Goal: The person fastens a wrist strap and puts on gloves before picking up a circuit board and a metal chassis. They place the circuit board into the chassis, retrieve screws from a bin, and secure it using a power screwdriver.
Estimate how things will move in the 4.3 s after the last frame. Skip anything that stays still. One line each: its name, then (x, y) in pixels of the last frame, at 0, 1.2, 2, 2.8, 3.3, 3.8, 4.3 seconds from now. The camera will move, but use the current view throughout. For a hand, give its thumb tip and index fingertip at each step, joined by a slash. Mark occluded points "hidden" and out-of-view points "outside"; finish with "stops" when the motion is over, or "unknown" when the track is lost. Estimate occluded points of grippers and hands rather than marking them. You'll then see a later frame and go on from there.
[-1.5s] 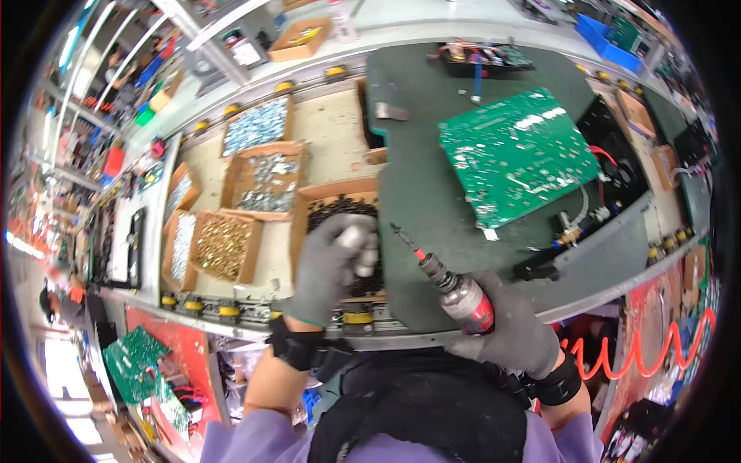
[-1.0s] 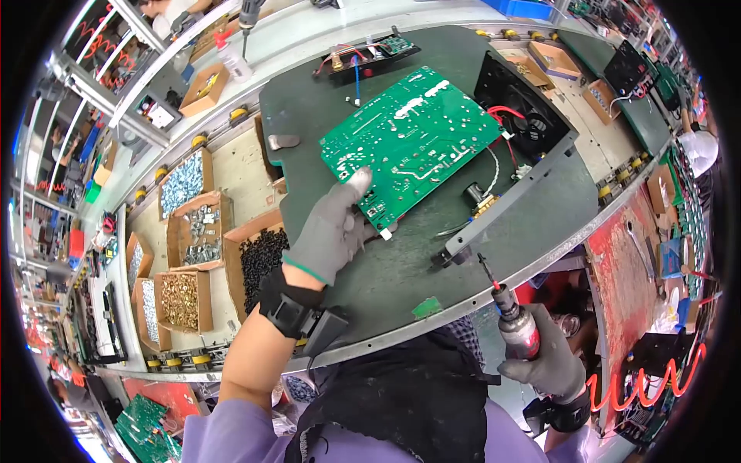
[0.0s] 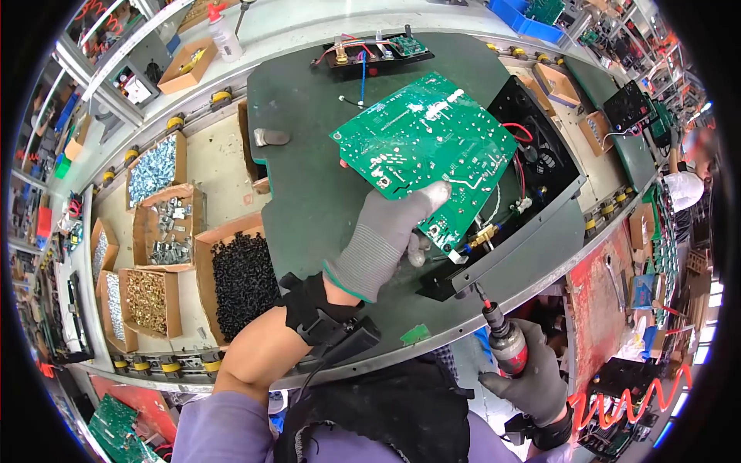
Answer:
red and silver power screwdriver: (505, 339) (509, 336) (510, 344) (397, 323) (367, 337) (409, 344) (432, 349)
large green circuit board: (428, 156) (450, 163) (446, 186) (317, 245) stops
black metal chassis: (527, 208) (527, 208) (527, 208) (527, 208) (527, 208) (527, 208) (506, 216)
left hand: (443, 191)/(443, 197) (464, 197)/(459, 207) (461, 207)/(458, 211) (249, 307)/(237, 301) (261, 301)/(253, 288) (360, 263)/(357, 241) (398, 260)/(401, 242)
right hand: (478, 381)/(512, 325) (482, 379)/(525, 319) (474, 401)/(520, 330) (399, 350)/(412, 305) (364, 367)/(378, 324) (402, 371)/(419, 332) (425, 371)/(439, 335)

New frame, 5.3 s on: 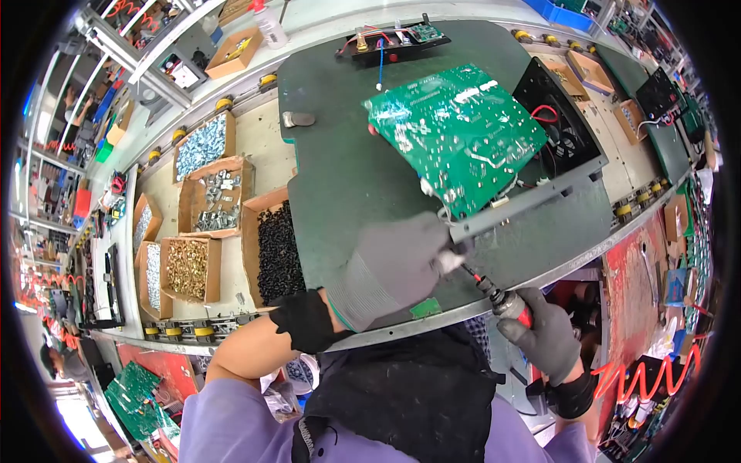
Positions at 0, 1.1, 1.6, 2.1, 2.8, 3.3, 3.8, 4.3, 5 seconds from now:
red and silver power screwdriver: (511, 307) (469, 288) (442, 293) (579, 298) (583, 271) (592, 247) (597, 205) (593, 194) (596, 184)
large green circuit board: (457, 134) (457, 134) (457, 134) (457, 134) (444, 123) (428, 133) (417, 142) (415, 139) (436, 127)
black metal chassis: (546, 176) (546, 176) (546, 176) (546, 176) (546, 176) (544, 158) (520, 136) (517, 127) (519, 120)
left hand: (454, 258)/(444, 237) (393, 246)/(400, 241) (369, 230)/(387, 234) (443, 79)/(428, 75) (464, 57)/(447, 63) (437, 61)/(424, 72) (397, 68)/(386, 85) (386, 65)/(376, 82) (410, 57)/(399, 67)
right hand: (501, 326)/(519, 294) (464, 314)/(481, 280) (438, 319)/(453, 282) (572, 334)/(564, 290) (566, 298)/(574, 271) (574, 275)/(584, 246) (579, 234)/(597, 195) (579, 223)/(594, 186) (582, 213)/(598, 169)

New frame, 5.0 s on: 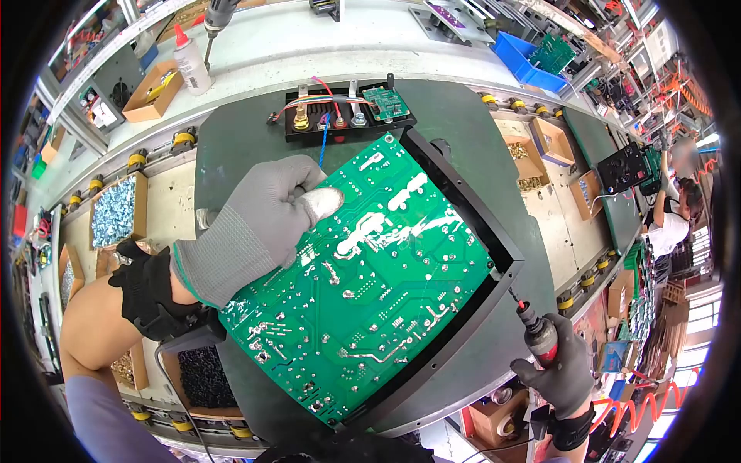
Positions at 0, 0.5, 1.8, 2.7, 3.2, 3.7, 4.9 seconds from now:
red and silver power screwdriver: (540, 337) (539, 334) (579, 371) stops
large green circuit board: (361, 275) (368, 283) (534, 402) (521, 416) (526, 401) (545, 315) (547, 418)
black metal chassis: (469, 310) (470, 317) (470, 352) (453, 382) (454, 366) (467, 303) outside
grey cut-off glove fingertip: (206, 218) (206, 218) (206, 218) (206, 218) (205, 230) (273, 322) (382, 451)
left hand: (337, 198)/(320, 203) (352, 201)/(330, 208) (415, 398)/(416, 325) (521, 322)/(514, 270) (200, 242)/(197, 213) (260, 333)/(263, 294) outside/(362, 449)
right hand: (516, 365)/(547, 320) (522, 355)/(553, 317) (550, 375)/(548, 342) (490, 389)/(502, 363) (470, 426)/(479, 407) (519, 379)/(529, 363) outside/(369, 431)

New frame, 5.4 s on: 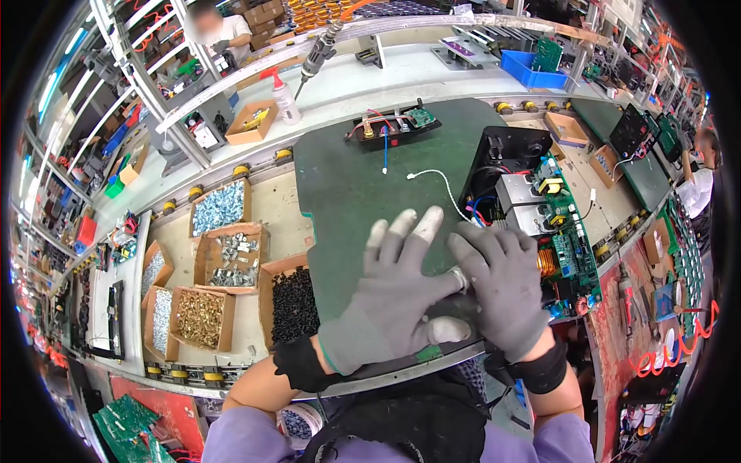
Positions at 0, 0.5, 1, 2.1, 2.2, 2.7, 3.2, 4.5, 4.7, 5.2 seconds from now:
large green circuit board: (560, 235) (560, 235) (560, 235) (560, 235) (560, 227) (455, 198) (317, 212) (270, 228) stops
black metal chassis: (501, 208) (501, 208) (501, 208) (501, 208) (512, 220) (413, 234) (297, 253) (252, 266) stops
black front panel with wires: (395, 126) (395, 126) (395, 126) (395, 126) (395, 126) (395, 126) (395, 126) (446, 243) (448, 275) (460, 318)
grey cut-off glove fingertip: (463, 279) (476, 290) (459, 256) hidden hidden hidden hidden hidden hidden hidden
left hand: (473, 337)/(456, 282) (483, 346)/(461, 286) (470, 326)/(458, 255) (455, 193)/(448, 166) (495, 158)/(478, 146) (354, 176)/(338, 164) (218, 243)/(214, 234) (392, 262)/(370, 238) (397, 273)/(381, 253) (432, 286)/(429, 264)
right hand: (466, 283)/(461, 255) (470, 279)/(464, 251) (473, 273)/(478, 228) (599, 315)/(634, 273) (572, 320)/(589, 280) (521, 245)/(518, 240) (386, 238)/(373, 199) (470, 307)/(487, 268) (534, 314)/(506, 257) (545, 287)/(503, 327)

